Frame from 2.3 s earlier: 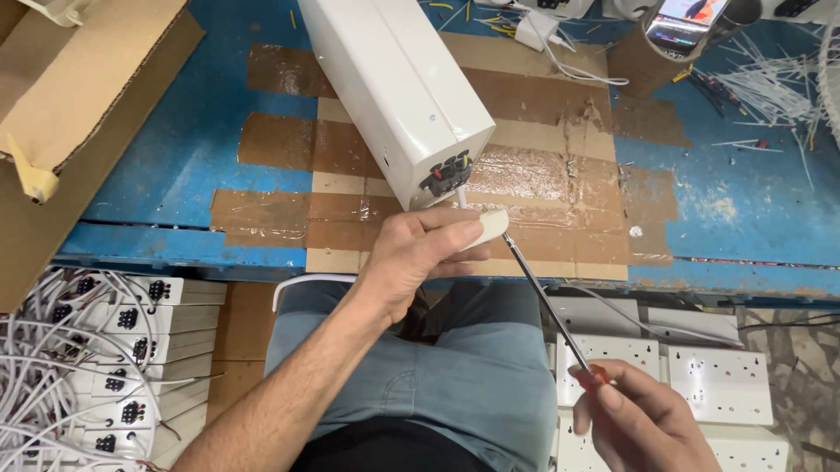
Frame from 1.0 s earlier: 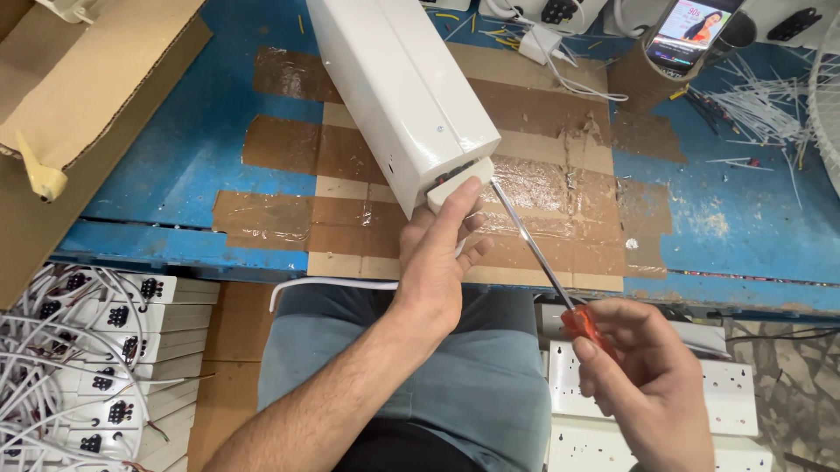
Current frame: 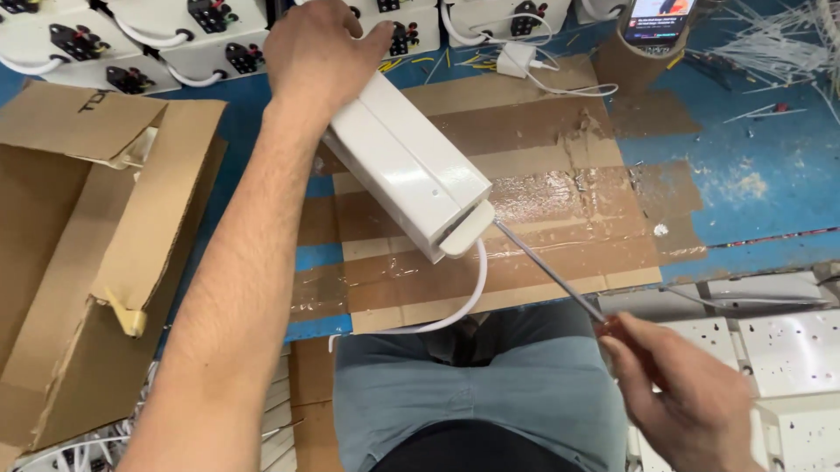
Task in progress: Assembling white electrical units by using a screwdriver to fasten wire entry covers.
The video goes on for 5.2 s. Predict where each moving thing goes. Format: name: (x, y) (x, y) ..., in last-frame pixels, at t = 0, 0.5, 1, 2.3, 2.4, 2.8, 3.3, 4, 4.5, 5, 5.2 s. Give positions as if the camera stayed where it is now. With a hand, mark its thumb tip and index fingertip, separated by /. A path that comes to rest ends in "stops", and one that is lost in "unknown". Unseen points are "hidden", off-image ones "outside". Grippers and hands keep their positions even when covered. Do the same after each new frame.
white box-shaped electrical unit with cable: (391, 151) (393, 158) (398, 161) (396, 158) (399, 154) (395, 159) (396, 150) (389, 154) (360, 152) stops
red-handled screwdriver: (584, 304) (582, 304) (561, 318) (571, 304) (564, 307) (575, 296) (581, 298) (566, 302) (716, 333) (699, 360) (679, 352)
left hand: (385, 34)/(353, 37) (373, 50)/(354, 42) (375, 51)/(354, 41) (357, 52)/(341, 52) (356, 47)/(341, 49) (352, 53)/(334, 49) (354, 49)/(339, 50) (356, 47)/(340, 37) (603, 193)/(601, 182) (558, 182)/(557, 179) (577, 192)/(567, 182)
right hand: (615, 343)/(621, 320) (610, 346)/(610, 322) (600, 355)/(584, 359) (596, 348)/(607, 322) (602, 342)/(593, 331) (608, 339)/(618, 316) (623, 334)/(614, 334) (599, 325)/(596, 324) (703, 361)/(694, 338) (675, 384)/(675, 361) (664, 397)/(688, 361)

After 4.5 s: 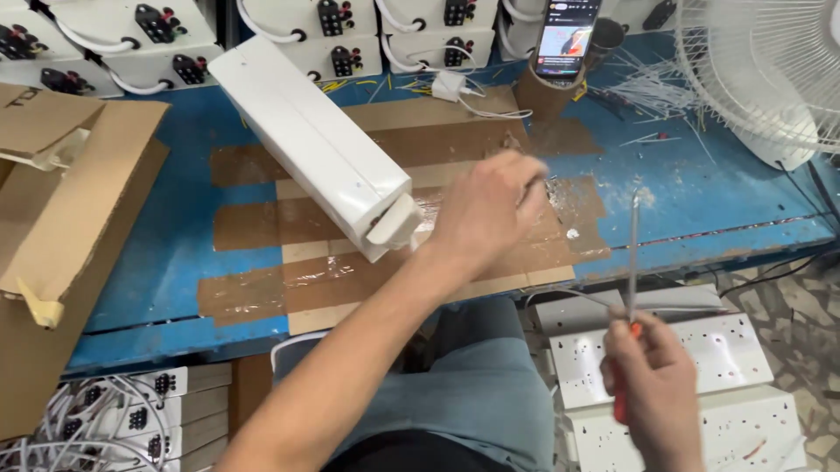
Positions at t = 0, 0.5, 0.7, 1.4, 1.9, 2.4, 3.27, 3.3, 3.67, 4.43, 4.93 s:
small white wire entry cover: (394, 223) (394, 223) (394, 223) (394, 223) (394, 223) (394, 223) (383, 220) (383, 220) (376, 218) (357, 242) (358, 240)
red-handled screwdriver: (629, 308) (619, 337) (602, 330) (496, 341) (473, 328) (496, 340) (497, 322) (495, 323) (479, 321) stops
small metal screw: hidden hidden hidden (391, 276) (381, 264) (387, 275) (421, 246) (419, 247) (401, 248) hidden hidden
left hand: (528, 186)/(526, 177) (497, 188)/(496, 185) (513, 195)/(504, 186) (378, 277)/(391, 277) (374, 275)/(389, 275) (365, 272)/(383, 273) (359, 240)/(391, 235) (360, 238)/(391, 234) (357, 233)/(385, 232) (352, 242)/(365, 225) (355, 255)/(375, 240)
right hand: (619, 332)/(612, 315) (601, 359)/(601, 341) (592, 370)/(610, 337) (530, 387)/(530, 351) (501, 360)/(496, 330) (516, 374)/(514, 338) (518, 366)/(520, 333) (516, 367)/(518, 333) (501, 367)/(503, 334) (495, 355)/(494, 325) (499, 352)/(507, 336)

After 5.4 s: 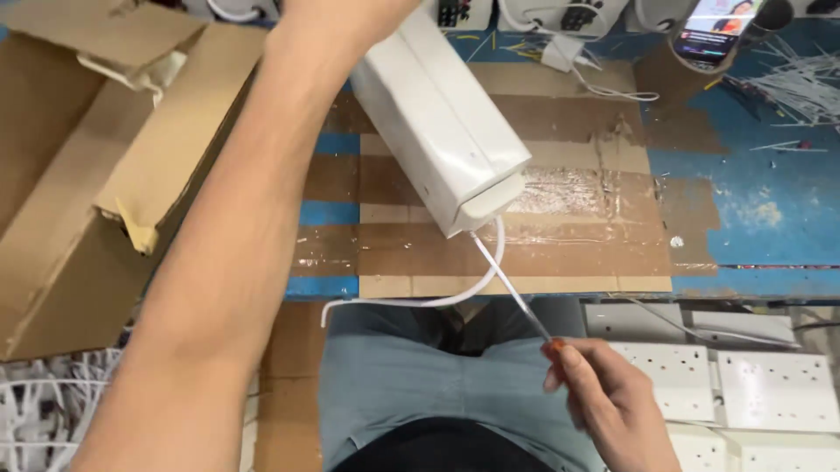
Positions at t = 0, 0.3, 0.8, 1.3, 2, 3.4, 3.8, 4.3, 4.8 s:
white box-shaped electrical unit with cable: (427, 111) (427, 113) (422, 115) (420, 123) (405, 91) (389, 45) (380, 40) (378, 50) (389, 56)
red-handled screwdriver: (535, 321) (527, 321) (534, 321) (544, 326) (523, 277) (537, 263) (531, 262) (515, 273) (530, 272)
left hand: outside outside outside (403, 5)/(369, 6) (487, 79)/(467, 83) (485, 62)/(475, 74) (475, 59)/(467, 70) (474, 65)/(466, 75) (478, 60)/(471, 69)
right hand: (565, 357)/(553, 351) (561, 358)/(544, 360) (565, 343)/(550, 348) (570, 357)/(576, 336) (550, 301)/(544, 296) (544, 303)/(561, 282) (542, 298)/(549, 283) (544, 301)/(536, 293) (565, 292)/(530, 298)

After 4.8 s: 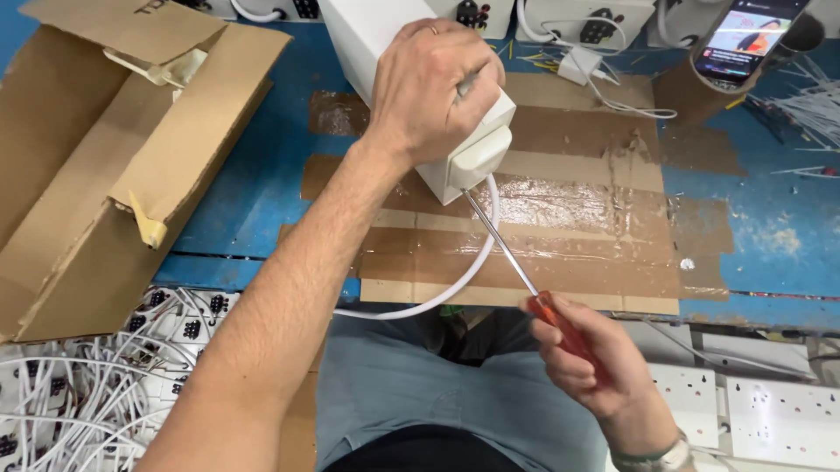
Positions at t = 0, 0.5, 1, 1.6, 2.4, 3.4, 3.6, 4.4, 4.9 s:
red-handled screwdriver: (533, 288) (526, 281) (529, 278) (531, 277) (580, 267) (582, 248) (584, 246) (581, 244) (595, 240)
right hand: (567, 311)/(532, 315) (557, 306)/(543, 308) (539, 312)/(556, 294) (556, 303)/(543, 296) (596, 313)/(601, 293) (604, 278)/(602, 281) (607, 278)/(610, 270) (607, 271)/(611, 265) (634, 264)/(618, 266)

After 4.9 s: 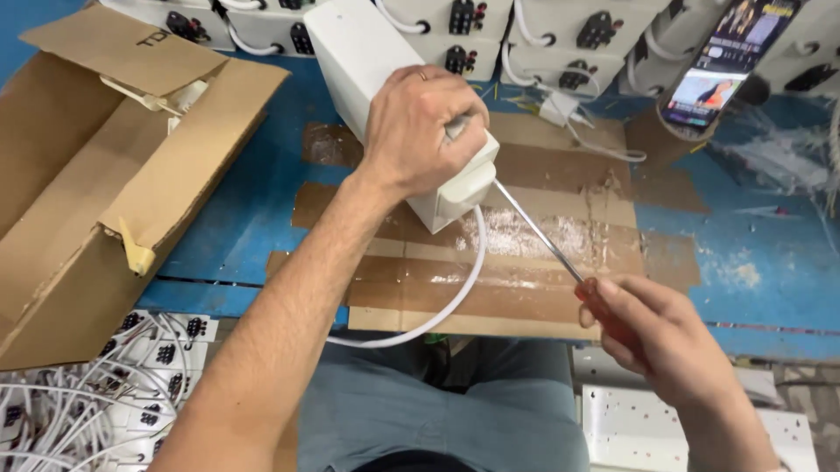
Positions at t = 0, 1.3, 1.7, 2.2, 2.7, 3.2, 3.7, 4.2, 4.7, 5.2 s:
white box-shaped electrical unit with cable: (391, 105) (395, 106) (395, 100) (394, 105) (388, 108) (390, 109) (391, 119) (385, 114) (372, 149) (378, 112)
red-handled screwdriver: (572, 270) (576, 284) (576, 279) (566, 272) (566, 278) (518, 306) (519, 313) (524, 305) (521, 303) (565, 315)
left hand: (470, 126)/(467, 132) (477, 133)/(472, 135) (477, 130)/(471, 132) (475, 130)/(469, 133) (473, 126)/(469, 133) (473, 122)/(468, 133) (470, 126)/(467, 135) (467, 124)/(462, 133) (450, 130)/(443, 139) (459, 114)/(460, 122)
right hand: (608, 294)/(593, 296) (599, 294)/(585, 294) (605, 302)/(588, 297) (595, 304)/(598, 305) (596, 292)/(579, 297) (538, 341)/(538, 333) (539, 351)/(540, 339) (540, 325)/(527, 325) (526, 326)/(519, 330) (574, 336)/(572, 334)

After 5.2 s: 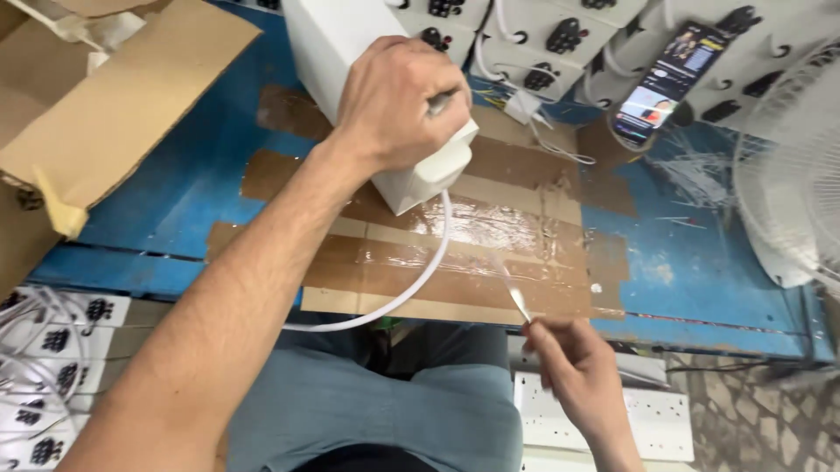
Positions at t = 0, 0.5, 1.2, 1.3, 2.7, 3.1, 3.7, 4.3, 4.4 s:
white box-shaped electrical unit with cable: (367, 81) (356, 86) (378, 124) (392, 128) (424, 375) (597, 330) outside outside outside
small white wire entry cover: (440, 170) (440, 170) (446, 177) (449, 188) hidden hidden hidden outside outside
red-handled screwdriver: (521, 305) (528, 258) stops
left hand: (453, 96)/(452, 105) (447, 98)/(443, 104) (450, 104)/(445, 110) (443, 115)/(451, 119) (358, 411)/(362, 329) outside/(463, 395) (418, 442)/(440, 424) outside/(611, 468) outside
right hand: (535, 325)/(531, 323) (434, 224)/(462, 196) (460, 179)/(436, 190) (458, 183)/(437, 193) unknown

